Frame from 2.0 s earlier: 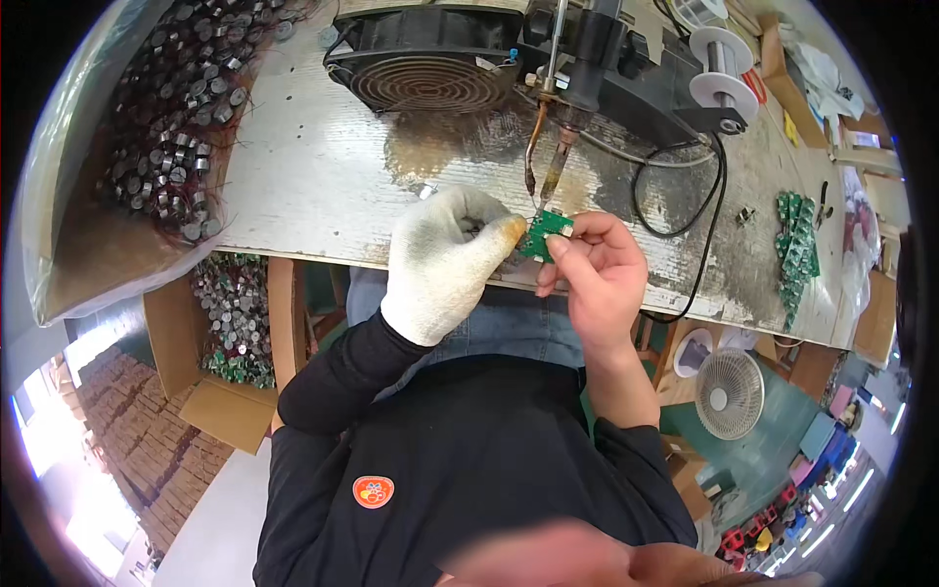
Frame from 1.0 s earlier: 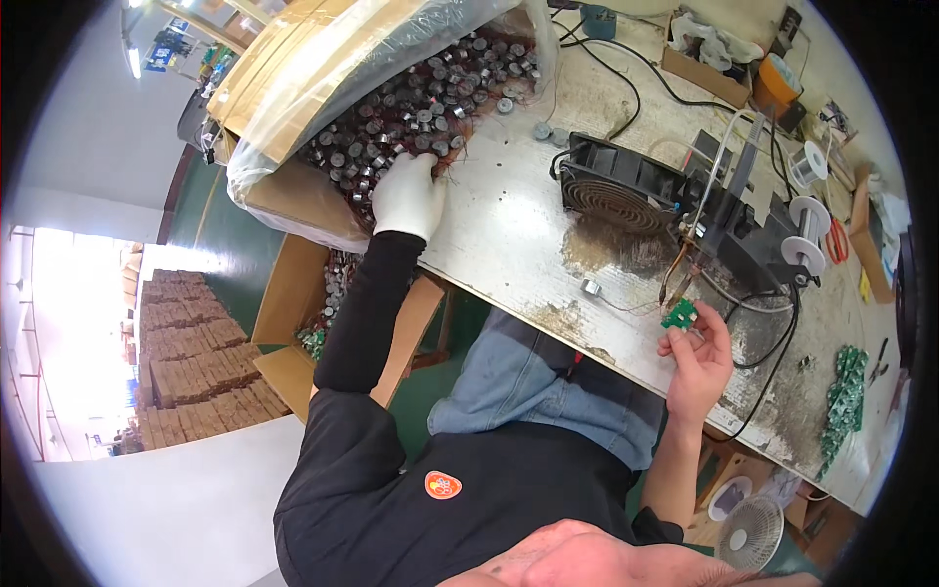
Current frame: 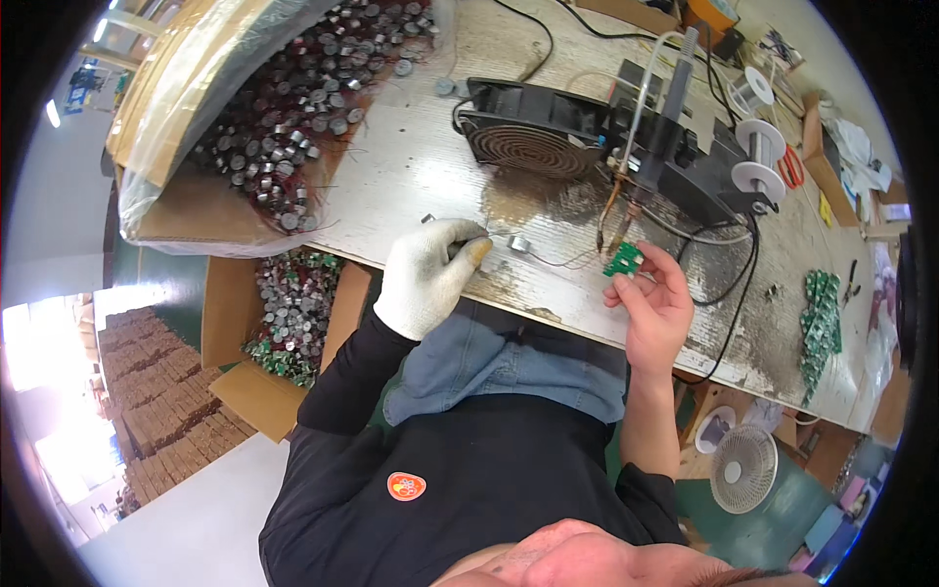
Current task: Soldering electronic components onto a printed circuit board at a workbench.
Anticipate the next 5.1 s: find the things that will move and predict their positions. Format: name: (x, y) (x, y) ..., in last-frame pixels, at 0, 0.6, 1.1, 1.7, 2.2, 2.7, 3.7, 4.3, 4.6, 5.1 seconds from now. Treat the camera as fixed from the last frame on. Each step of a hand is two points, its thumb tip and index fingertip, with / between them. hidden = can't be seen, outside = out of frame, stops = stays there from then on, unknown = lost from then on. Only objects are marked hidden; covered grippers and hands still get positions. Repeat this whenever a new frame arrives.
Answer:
small green circuit board: (624, 261) (614, 269) (617, 268) (621, 262) (615, 268) (609, 280) (598, 303) (466, 260) (409, 208) (398, 199)
small round silver motor with wires: (519, 244) (519, 244) hidden hidden hidden hidden (522, 242) (446, 272) (405, 255) (404, 239)
small round silver motor with wires: (428, 222) (505, 250) hidden hidden hidden hidden (515, 251) hidden hidden hidden
left hand: (480, 247)/(480, 236) (574, 286)/(567, 288) (576, 279)/(569, 281) (572, 277)/(567, 276) (573, 276)/(570, 279) (570, 268)/(565, 272) (549, 323)/(544, 287) (458, 282)/(439, 256) (397, 228)/(393, 208) (373, 206)/(404, 194)

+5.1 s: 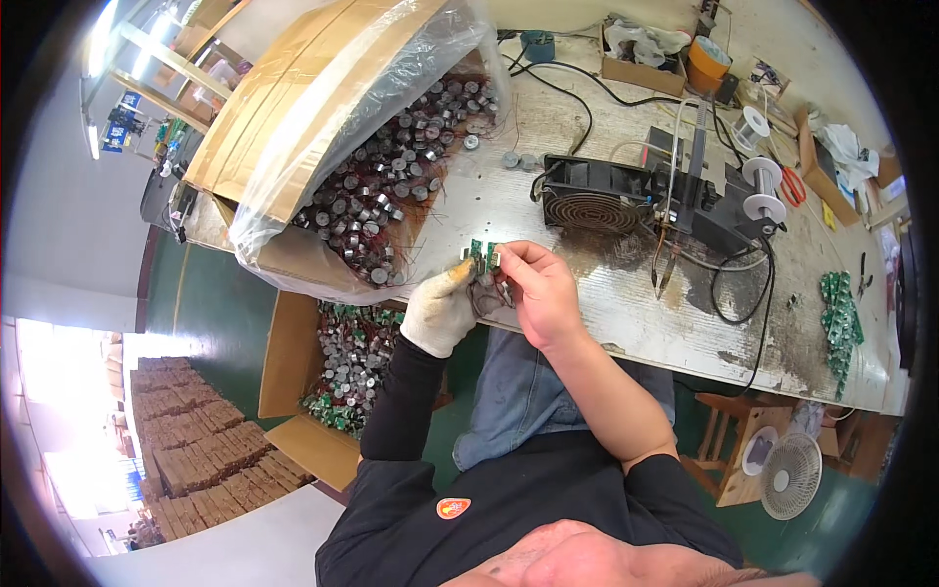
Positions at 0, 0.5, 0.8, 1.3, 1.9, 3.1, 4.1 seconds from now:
small green circuit board: (484, 257) (423, 293) (344, 338) hidden hidden hidden hidden
small round silver motor with wires: (483, 293) (438, 357) hidden hidden hidden hidden hidden
small green circuit board: (785, 280) (785, 280) (785, 280) (785, 280) (785, 280) (787, 300) (735, 338)
small round silver motor with wires: hidden hidden hidden hidden hidden (456, 212) (541, 275)
left hand: (461, 263)/(486, 253) (405, 314)/(418, 297) (344, 349)/(336, 339) (376, 335)/(370, 334) (464, 264)/(452, 252) (457, 213)/(462, 209) (595, 298)/(593, 293)
right hand: (500, 252)/(496, 255) (510, 351)/(511, 323) (536, 420)/(531, 400) (531, 432)/(526, 414) (524, 445)/(522, 428) (779, 311)/(798, 297) (733, 347)/(745, 323)

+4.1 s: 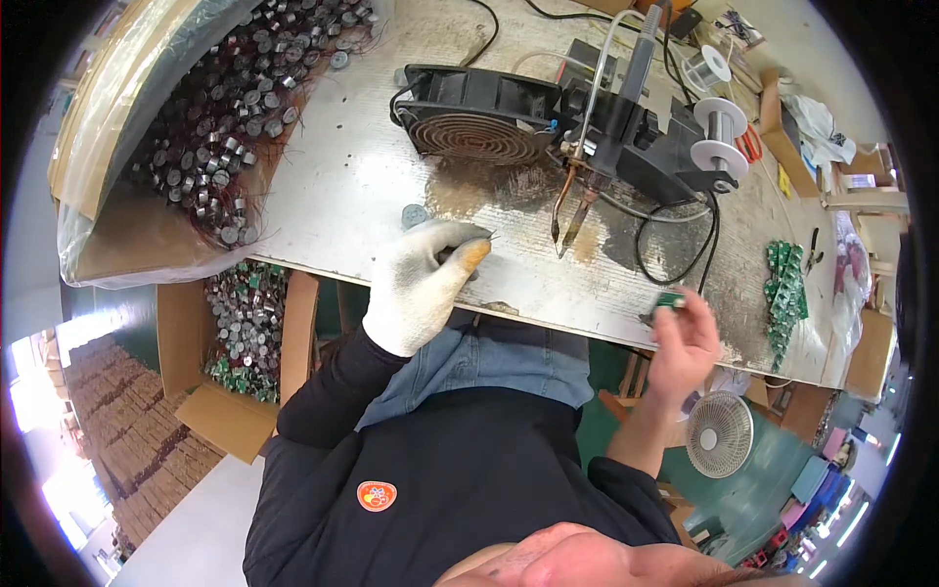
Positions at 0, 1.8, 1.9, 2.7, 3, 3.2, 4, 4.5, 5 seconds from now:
small green circuit board: (665, 307) (572, 268) (572, 268) (566, 269) (568, 269) (578, 267) (570, 268) stops
small round silver motor with wires: (415, 217) (458, 228) stops
small round silver motor with wires: hidden hidden hidden hidden hidden hidden (242, 221) (310, 211) (364, 200)
left hand: (482, 249)/(482, 240) (537, 263)/(529, 264) (539, 263)/(530, 264) (534, 262)/(527, 263) (516, 271)/(505, 247) (361, 230)/(345, 207) (270, 241)/(264, 246) (353, 226)/(346, 216) (342, 250)/(320, 215)
right hand: (662, 314)/(679, 288) (562, 296)/(582, 260) (563, 296)/(583, 260) (557, 296)/(577, 260) (570, 290)/(589, 256) (581, 281)/(599, 249) stops

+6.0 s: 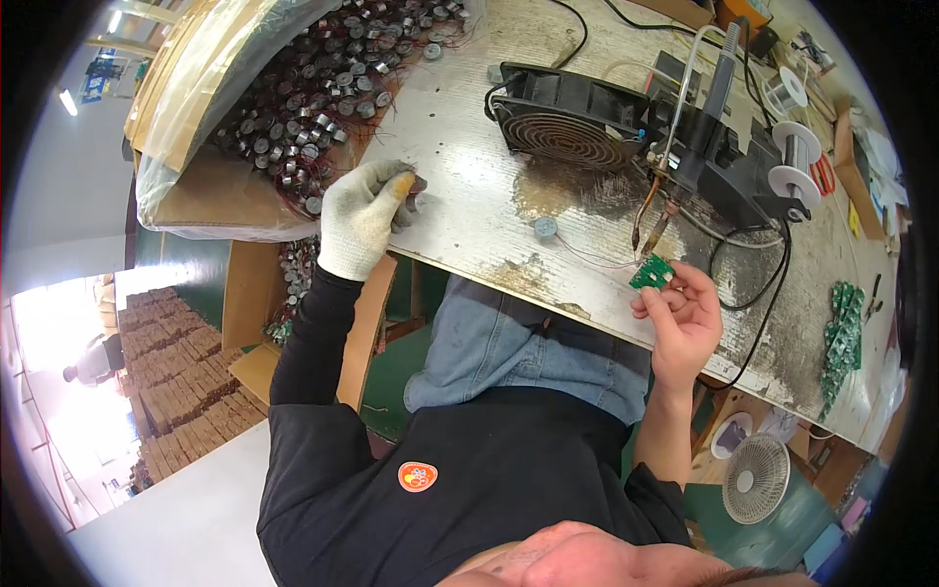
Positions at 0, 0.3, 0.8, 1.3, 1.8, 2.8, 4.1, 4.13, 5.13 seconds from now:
left hand: (409, 178)/(412, 175) (426, 179)/(430, 162) (543, 263)/(543, 253) (606, 281)/(602, 275) (607, 279)/(600, 273) (606, 276)/(603, 267) (605, 281)/(602, 272) (604, 281)/(602, 272) (605, 269)/(598, 269)
right hand: (651, 293)/(670, 264) (651, 293)/(670, 264) (643, 298)/(663, 264) (636, 293)/(655, 253) (638, 295)/(658, 254) (646, 289)/(666, 250) (643, 294)/(664, 255) stops

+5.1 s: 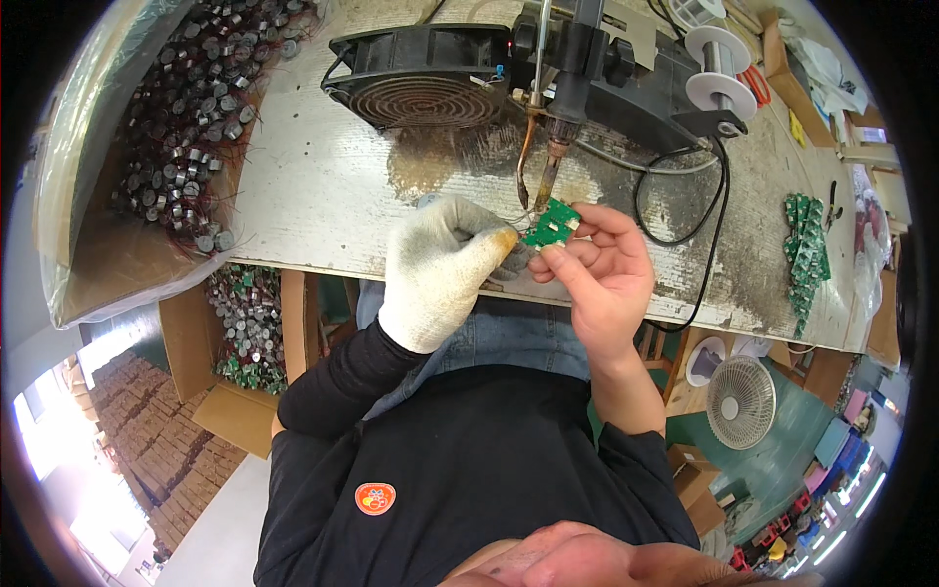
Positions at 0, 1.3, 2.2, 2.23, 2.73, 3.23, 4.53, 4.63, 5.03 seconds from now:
small green circuit board: (552, 226) (561, 318) (306, 160) (307, 158) (263, 201) hidden hidden hidden hidden
small round silver motor with wires: (427, 201) hidden (350, 214) (352, 212) (343, 227) hidden hidden hidden hidden
small round silver motor with wires: hidden hidden (307, 216) (309, 214) (289, 238) hidden hidden hidden hidden
pile of silver motors with red wires: (194, 125) (194, 125) (194, 125) (194, 125) (194, 125) (194, 125) (214, 112) (216, 112) (231, 109)
left hand: (505, 233)/(500, 234) (518, 328)/(539, 326) (291, 183)/(308, 160) (291, 182)/(308, 159) (254, 220)/(273, 198) (245, 353)/(246, 351) (242, 109)/(204, 125) (256, 99)/(218, 109) (240, 112)/(201, 126)
right hand: (556, 255)/(575, 209) (545, 353)/(587, 305) (330, 148)/(324, 157) (330, 145)/(325, 154) (297, 220)/(297, 186) (420, 356)/(412, 341) (463, 398)/(449, 380) stops

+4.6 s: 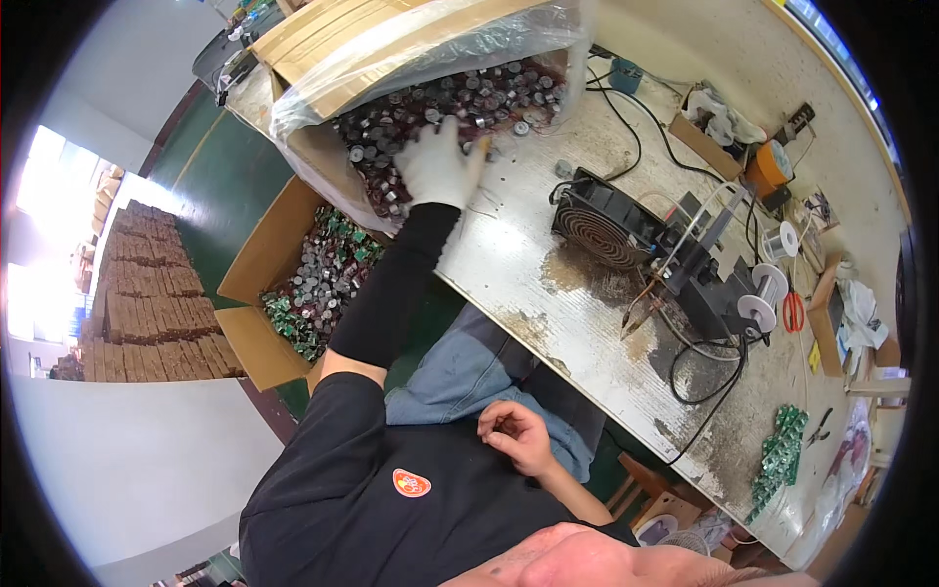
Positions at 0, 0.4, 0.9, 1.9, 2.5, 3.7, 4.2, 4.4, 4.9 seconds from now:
pile of silver motors with red wires: (445, 125) (459, 134) (450, 134) (474, 135) stops
small round silver motor with wires: hidden hidden hidden hidden (459, 226) (499, 263) (519, 275) (534, 280) (557, 299)
long green circuit board strip: hidden hidden (780, 448) (780, 448) (783, 459) (721, 411) (683, 424) (681, 405) (612, 365)
left hand: (482, 143)/(450, 125) (472, 145)/(433, 125) (509, 133)/(482, 127) (461, 209)/(457, 193) (452, 199)/(454, 185) (524, 298)/(523, 293) (557, 316)/(559, 316) (565, 323)/(565, 323) (587, 345)/(583, 349)
right hand: (486, 440)/(485, 421) (488, 441)/(487, 420) (493, 443)/(491, 423) (497, 441)/(501, 422) (773, 443)/(798, 456) (710, 442)/(719, 432) (678, 442)/(694, 423) (675, 414)/(691, 398) (596, 380)/(601, 371)

